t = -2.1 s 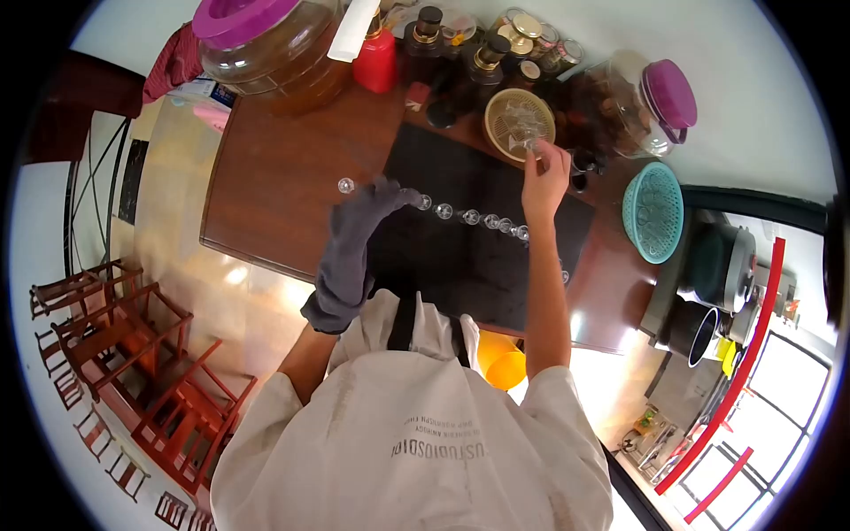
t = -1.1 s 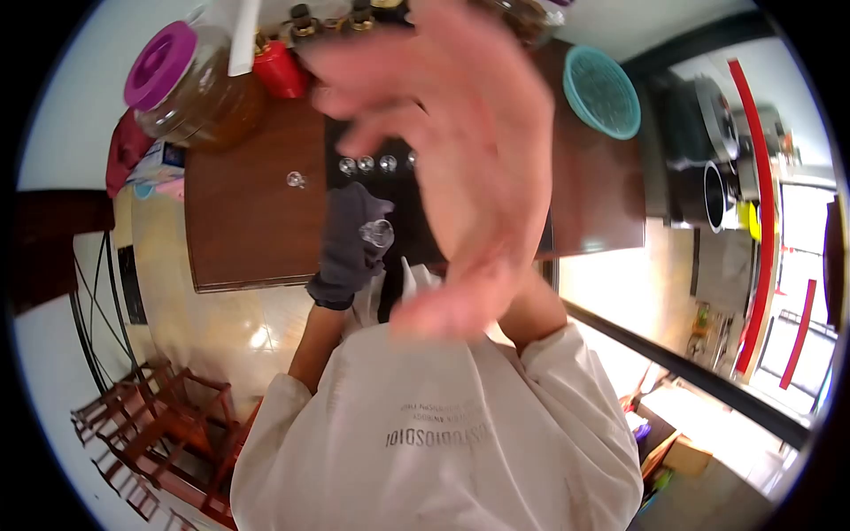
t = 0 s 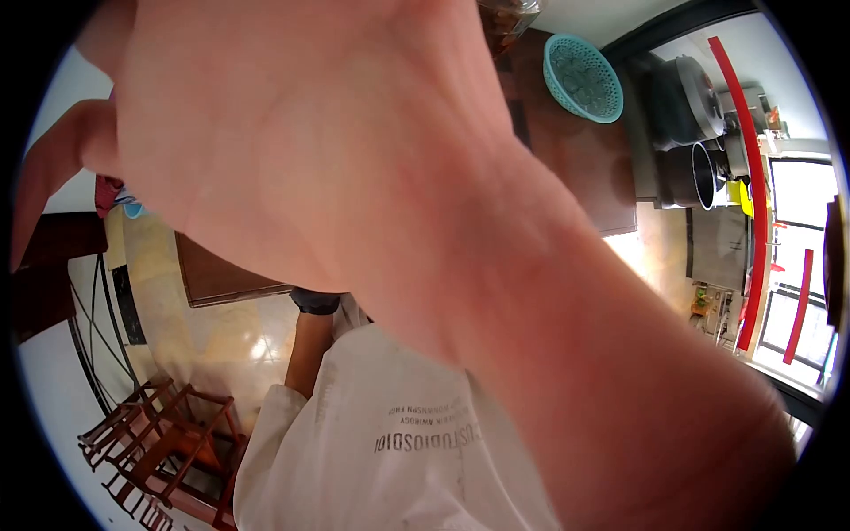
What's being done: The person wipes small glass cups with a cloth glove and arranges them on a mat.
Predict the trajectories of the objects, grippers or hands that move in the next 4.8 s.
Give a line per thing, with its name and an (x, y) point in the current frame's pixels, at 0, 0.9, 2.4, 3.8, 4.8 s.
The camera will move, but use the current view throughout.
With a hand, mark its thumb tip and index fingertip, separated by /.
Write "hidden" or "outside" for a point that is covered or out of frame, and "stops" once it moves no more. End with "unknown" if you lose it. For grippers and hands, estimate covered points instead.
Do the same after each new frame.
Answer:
small clear stemmed glass: hidden (346, 233) (362, 237) (372, 219) (373, 231)
dark grey wiping cloth: (316, 299) (319, 257) (331, 248) stops
left hand: (349, 217)/(353, 222) (340, 209)/(349, 234) (371, 223)/(355, 200) (371, 221)/(363, 194) (369, 224)/(367, 206)

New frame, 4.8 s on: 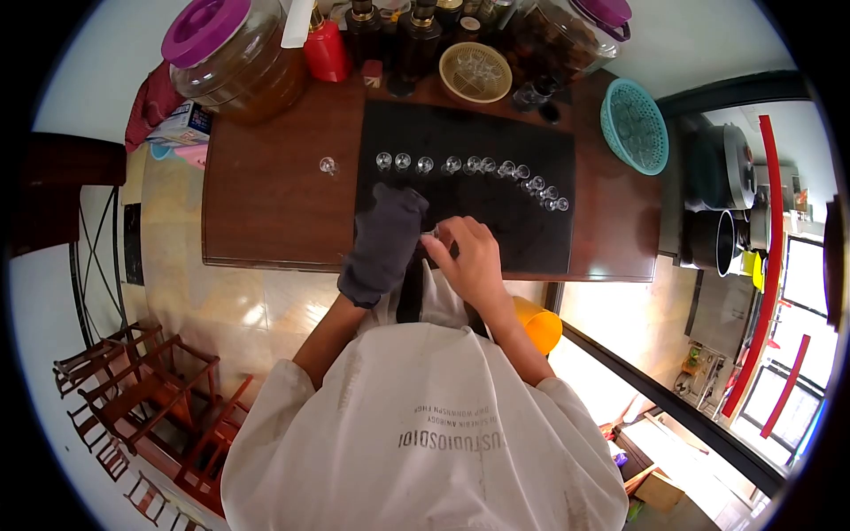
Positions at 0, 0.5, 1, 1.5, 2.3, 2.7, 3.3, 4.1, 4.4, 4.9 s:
small clear stemmed glass: (425, 235) (424, 242) (422, 250) (417, 253) (420, 227) (420, 232) (420, 239) (449, 229) (441, 226) (440, 224)
left hand: (421, 227)/(424, 208) (432, 243)/(431, 219) (428, 240)/(418, 221) (424, 226)/(419, 219) (420, 204)/(419, 192) (437, 230)/(444, 196) (420, 212)/(421, 191) (423, 221)/(429, 197) (434, 219)/(434, 196) (423, 211)/(423, 191)
right hand: (420, 244)/(441, 237) (419, 252)/(436, 255) (414, 267)/(428, 247) (415, 265)/(424, 247) (413, 267)/(429, 256) (411, 268)/(425, 257) (434, 241)/(421, 237) (438, 234)/(444, 217) (440, 233)/(441, 223) (444, 235)/(446, 215)

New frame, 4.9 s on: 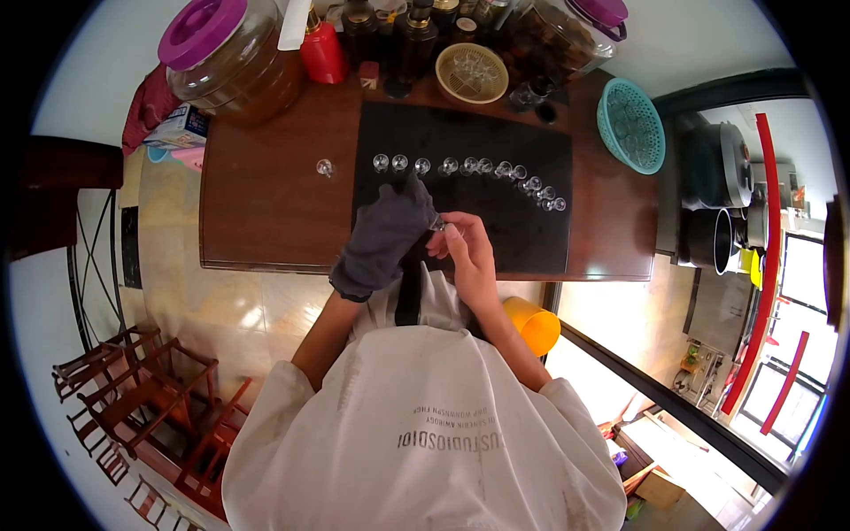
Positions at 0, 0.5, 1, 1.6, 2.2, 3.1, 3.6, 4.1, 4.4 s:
small clear stemmed glass: (437, 226) (433, 243) (419, 248) (413, 253) (425, 254) (442, 253) (438, 252) (525, 234) (550, 235)
dark grey wiping cloth: (384, 236) (385, 249) (378, 243) (381, 243) (386, 246) (390, 253) (392, 253) (384, 248) (382, 247)
left hand: (420, 213)/(420, 192) (425, 237)/(426, 220) (418, 234)/(411, 207) (422, 241)/(416, 211) (426, 232)/(433, 222) (426, 238)/(427, 226) (425, 248)/(430, 232) (415, 235)/(423, 222) (415, 226)/(416, 219)
right hand: (441, 236)/(443, 216) (423, 249)/(428, 232) (416, 254)/(425, 243) (412, 260)/(421, 252) (414, 266)/(429, 250) (439, 257)/(441, 252) (447, 259)/(449, 251) (516, 236)/(512, 237) (545, 232)/(543, 236)

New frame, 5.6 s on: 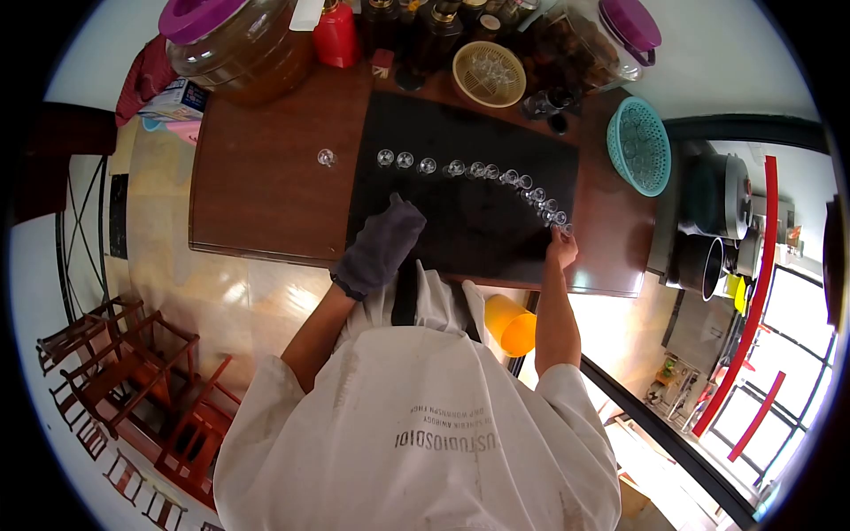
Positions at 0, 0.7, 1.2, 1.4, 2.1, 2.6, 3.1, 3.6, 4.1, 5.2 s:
small clear stemmed glass: hidden hidden hidden hidden (504, 123) (419, 228) (434, 241) (430, 248) (426, 247) (419, 249)
dark grey wiping cloth: (381, 244) (366, 234) (362, 233) (360, 230) (360, 229) (361, 250) (376, 254) (382, 252) (380, 250) (378, 246)
left hand: (415, 226)/(422, 221) (395, 232)/(394, 222) (391, 234)/(390, 215) (389, 233)/(389, 218) (388, 229)/(389, 216) (392, 246)/(408, 221) (393, 251)/(425, 230) (418, 228)/(416, 201) (412, 243)/(420, 212) (412, 230)/(415, 200)
right hand: (553, 225)/(559, 231) (514, 238)/(514, 244) (504, 133)/(504, 125) (489, 95)/(491, 85) (486, 126)/(498, 110) (421, 242)/(424, 208) (432, 250)/(434, 233) (432, 256)/(434, 235) (434, 264)/(433, 257) (421, 269)/(431, 259)

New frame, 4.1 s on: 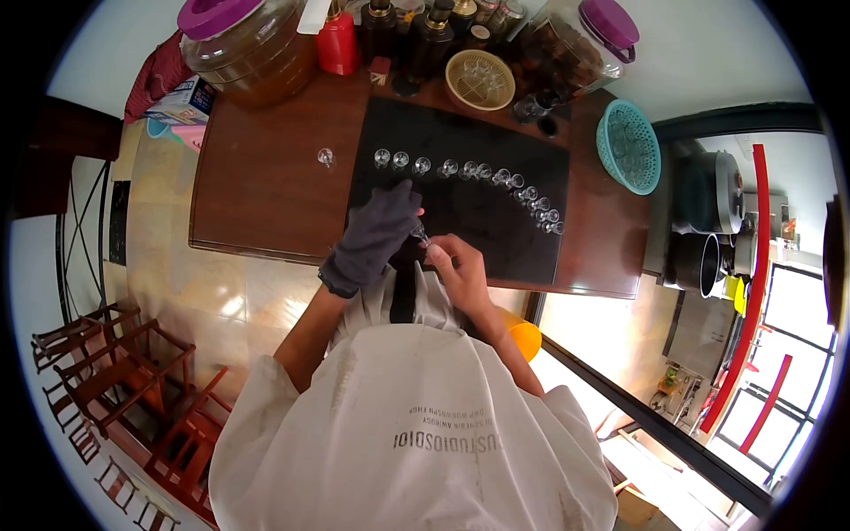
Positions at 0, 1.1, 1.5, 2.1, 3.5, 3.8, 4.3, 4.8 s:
left hand: (406, 230)/(414, 199) (406, 217)/(409, 189) (406, 219)/(411, 200) (410, 225)/(417, 204) (409, 227)/(416, 211) (412, 233)/(418, 208) (411, 230)/(416, 200) (415, 239)/(413, 225)
right hand: (428, 251)/(427, 246) (415, 257)/(425, 249) (413, 256)/(423, 250) (422, 250)/(430, 246) (423, 247)/(427, 251) (415, 260)/(421, 256) (445, 239)/(435, 249) (419, 253)/(426, 240)

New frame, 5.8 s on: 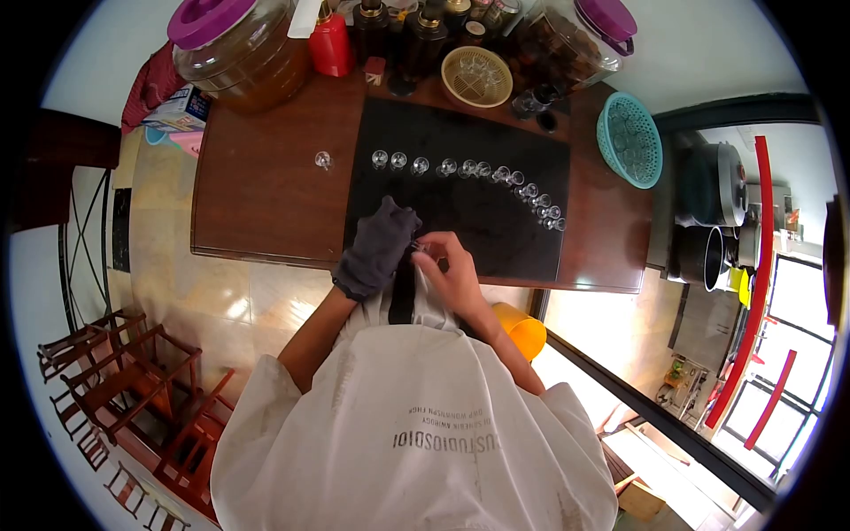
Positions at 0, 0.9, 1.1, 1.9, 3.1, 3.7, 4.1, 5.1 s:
small clear stemmed glass: (417, 246) hidden hidden hidden (423, 239) (423, 236) (433, 241) (437, 252)
dark grey wiping cloth: (377, 247) (387, 258) (387, 264) (395, 261) (385, 244) (383, 242) (389, 246) (398, 250)
left hand: (412, 238)/(412, 213) (424, 256)/(424, 237) (418, 263)/(422, 245) (418, 266)/(421, 244) (419, 238)/(420, 211) (410, 236)/(412, 205) (416, 237)/(423, 214) (428, 241)/(430, 211)
right hand: (416, 260)/(423, 243) (431, 247)/(440, 219) (405, 267)/(410, 239) (442, 232)/(436, 232) (429, 245)/(434, 238) (426, 250)/(430, 229) (452, 236)/(453, 224) (419, 257)/(433, 242)

